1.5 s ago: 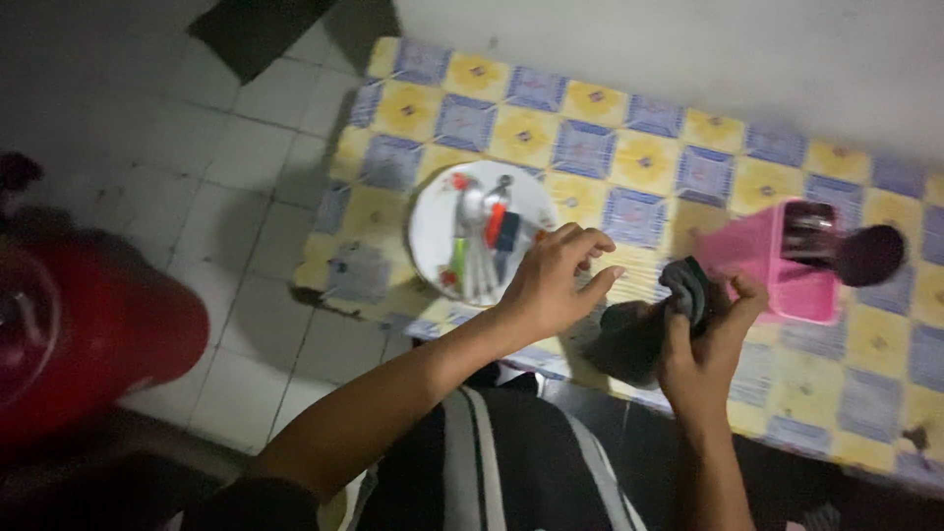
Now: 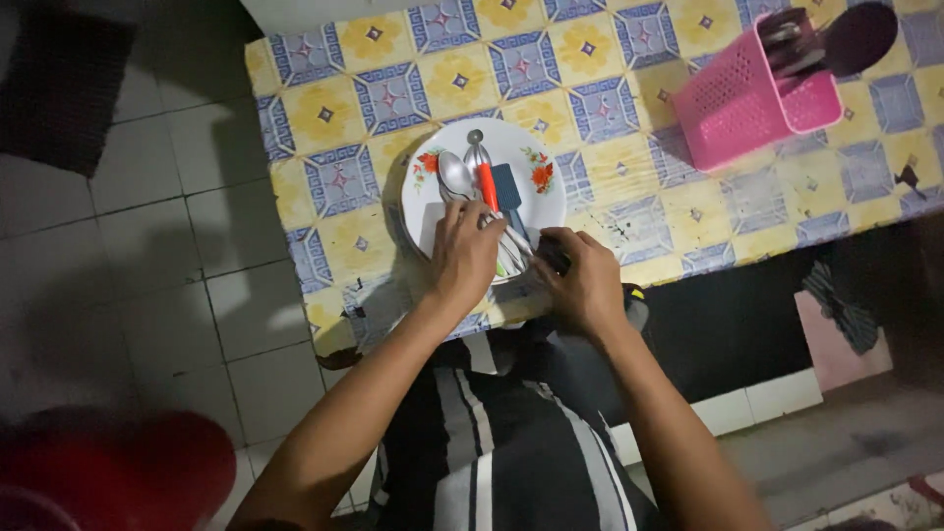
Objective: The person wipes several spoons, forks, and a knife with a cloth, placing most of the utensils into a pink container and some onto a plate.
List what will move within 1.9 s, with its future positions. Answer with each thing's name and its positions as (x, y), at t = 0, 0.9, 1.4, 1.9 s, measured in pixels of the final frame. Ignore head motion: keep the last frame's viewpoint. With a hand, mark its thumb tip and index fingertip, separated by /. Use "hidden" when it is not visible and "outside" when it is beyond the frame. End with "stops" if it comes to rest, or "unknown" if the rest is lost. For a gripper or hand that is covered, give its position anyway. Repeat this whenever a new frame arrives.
dark grey cloth: (553, 258) (567, 257) (583, 257) (610, 266)
metal fork: hidden (511, 229) (524, 220) (554, 214)
left hand: (496, 235)/(505, 222) (501, 235)/(509, 219) (499, 229)/(505, 206) (550, 198)/(559, 210)
right hand: (535, 261)/(546, 232) (545, 262)/(545, 260) (564, 262)/(565, 258) (585, 261)/(587, 258)

